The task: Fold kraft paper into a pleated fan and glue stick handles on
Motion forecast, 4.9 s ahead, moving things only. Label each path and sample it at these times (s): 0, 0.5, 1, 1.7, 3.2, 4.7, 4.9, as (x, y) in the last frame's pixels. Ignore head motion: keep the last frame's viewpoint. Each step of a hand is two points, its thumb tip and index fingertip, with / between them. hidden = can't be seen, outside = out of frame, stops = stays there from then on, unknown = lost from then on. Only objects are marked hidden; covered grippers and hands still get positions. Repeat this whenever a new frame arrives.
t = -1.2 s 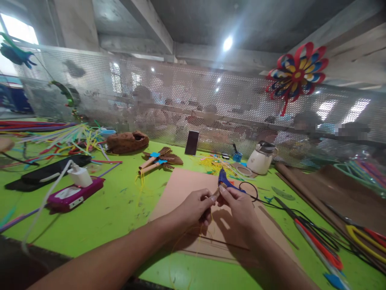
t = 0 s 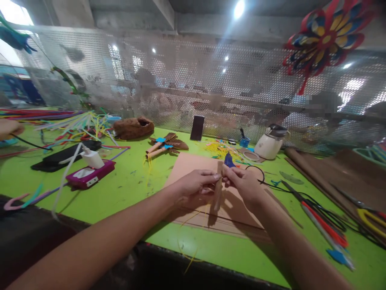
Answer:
pleated brown kraft paper: (217, 189) (205, 166) (206, 164) (203, 165) (202, 171) (217, 169) (219, 170)
thin yellow string: (196, 246) (197, 199) (203, 198) (205, 190) (197, 185) (222, 210) (224, 211)
left hand: (222, 177)/(224, 180) (204, 156)/(207, 160) (203, 154)/(206, 159) (203, 156)/(206, 161) (201, 158)/(207, 160) (218, 171)/(217, 171) (218, 178)/(217, 178)
right hand: (224, 169)/(223, 180) (216, 182)/(216, 192) (209, 189)/(211, 197) (205, 196)/(210, 211) (204, 200)/(205, 211) (216, 176)/(215, 178) (218, 178)/(218, 180)

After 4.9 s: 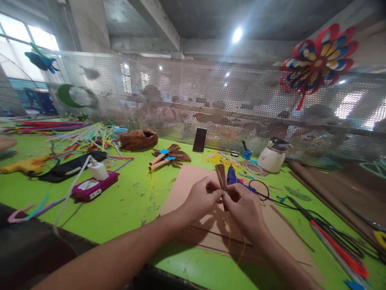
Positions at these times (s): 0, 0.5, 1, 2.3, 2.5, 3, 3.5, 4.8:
pleated brown kraft paper: (223, 184) (222, 186) (220, 186) (221, 193) (221, 194) (222, 197) (223, 198) (221, 187)
thin yellow string: (229, 230) (230, 230) (230, 233) (229, 233) (230, 234) (233, 238) (234, 232) (231, 228)
left hand: (222, 193)/(221, 193) (221, 193)/(221, 198) (218, 196)/(218, 198) (217, 196)/(214, 203) (219, 197)/(216, 203) (220, 199)/(221, 205) (220, 197)/(220, 206) (218, 188)/(222, 185)
right hand: (222, 192)/(222, 194) (222, 192)/(222, 199) (221, 194)/(222, 200) (220, 196)/(219, 205) (222, 197)/(218, 202) (224, 198)/(222, 209) (224, 197)/(221, 207) (222, 190)/(220, 196)

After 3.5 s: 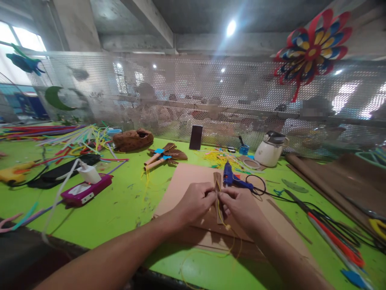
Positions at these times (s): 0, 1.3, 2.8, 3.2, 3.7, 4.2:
pleated brown kraft paper: (218, 196) (215, 185) (209, 180) stops
thin yellow string: (230, 230) (226, 227) (220, 213) (214, 205) (211, 212) (214, 216)
left hand: (215, 195)/(215, 204) (212, 186)/(216, 183) (194, 161)/(196, 158) (189, 157)/(191, 155) stops
right hand: (218, 195)/(216, 205) (216, 188)/(214, 195) (220, 191)/(218, 183) (219, 196)/(222, 207) (218, 212)/(219, 223) (218, 206)/(224, 218)

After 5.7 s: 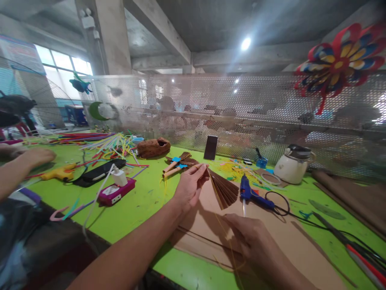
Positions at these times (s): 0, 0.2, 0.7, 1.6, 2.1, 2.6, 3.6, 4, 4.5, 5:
pleated brown kraft paper: (222, 188) (222, 189) (222, 185) (219, 183) (228, 195) (231, 200) (224, 195) (220, 201) (228, 193) (224, 192)
thin yellow string: (224, 230) (226, 232) (228, 235) (227, 239) (238, 253) (241, 249) (228, 244) (227, 253) (230, 254) (230, 256)
left hand: (208, 166)/(208, 166) (208, 166)/(208, 165) (206, 165)/(206, 165) (204, 165)/(204, 165) (219, 174)/(221, 174) (225, 179)/(228, 180) (228, 184)/(226, 186) (222, 179)/(220, 184) (230, 186)/(229, 191) (228, 183)/(226, 187)
right hand: (232, 230)/(223, 231) (233, 241)/(227, 242) (236, 226)/(242, 244) (236, 215)/(232, 222) (238, 193)/(236, 183) (231, 200)/(225, 199) (223, 208)/(221, 216) (219, 210)/(220, 221) (226, 206)/(226, 213) (223, 211)/(224, 222)

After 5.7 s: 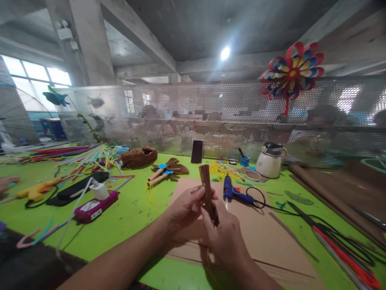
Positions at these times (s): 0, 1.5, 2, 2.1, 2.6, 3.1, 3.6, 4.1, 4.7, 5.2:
pleated brown kraft paper: (208, 193) (193, 183) (196, 179) (196, 179) (209, 221) (223, 238) (223, 227) (220, 220) (220, 216) (220, 213)
thin yellow string: (209, 251) (192, 218) (204, 228) (203, 229) (214, 254) (229, 262) (235, 217) (242, 206) (246, 203) (248, 200)
left hand: (206, 189)/(213, 193) (195, 179)/(196, 185) (197, 181)/(198, 184) (198, 182)/(198, 184) (211, 221)/(220, 227) (221, 235)/(226, 243) (221, 225)/(225, 232) (221, 218)/(223, 228) (222, 215)/(223, 225) (222, 213)/(221, 222)
right hand: (204, 210)/(203, 202) (183, 249)/(181, 261) unknown

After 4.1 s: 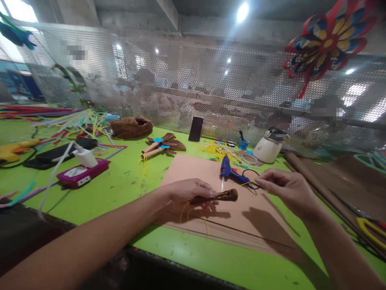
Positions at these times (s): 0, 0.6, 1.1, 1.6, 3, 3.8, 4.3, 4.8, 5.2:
pleated brown kraft paper: (216, 197) (216, 194) (216, 191) (217, 190) (215, 183) (221, 192) stops
thin yellow string: (240, 186) (244, 184) (246, 181) (248, 181) (252, 172) (211, 210) (216, 204) (218, 200) (223, 199)
left hand: (218, 195)/(219, 205) (219, 194)/(219, 202) (219, 191)/(216, 200) (220, 192)/(212, 198) (215, 185)/(206, 188) (225, 191)/(218, 199) (225, 191)/(229, 201) unknown
right hand: (257, 183)/(260, 187) (257, 180)/(260, 186) (259, 178)/(263, 184) (265, 174)/(268, 180) (278, 171)/(275, 174) (229, 189)/(226, 187) (227, 186)/(223, 184) (230, 181)/(228, 179) (231, 181)/(230, 181)

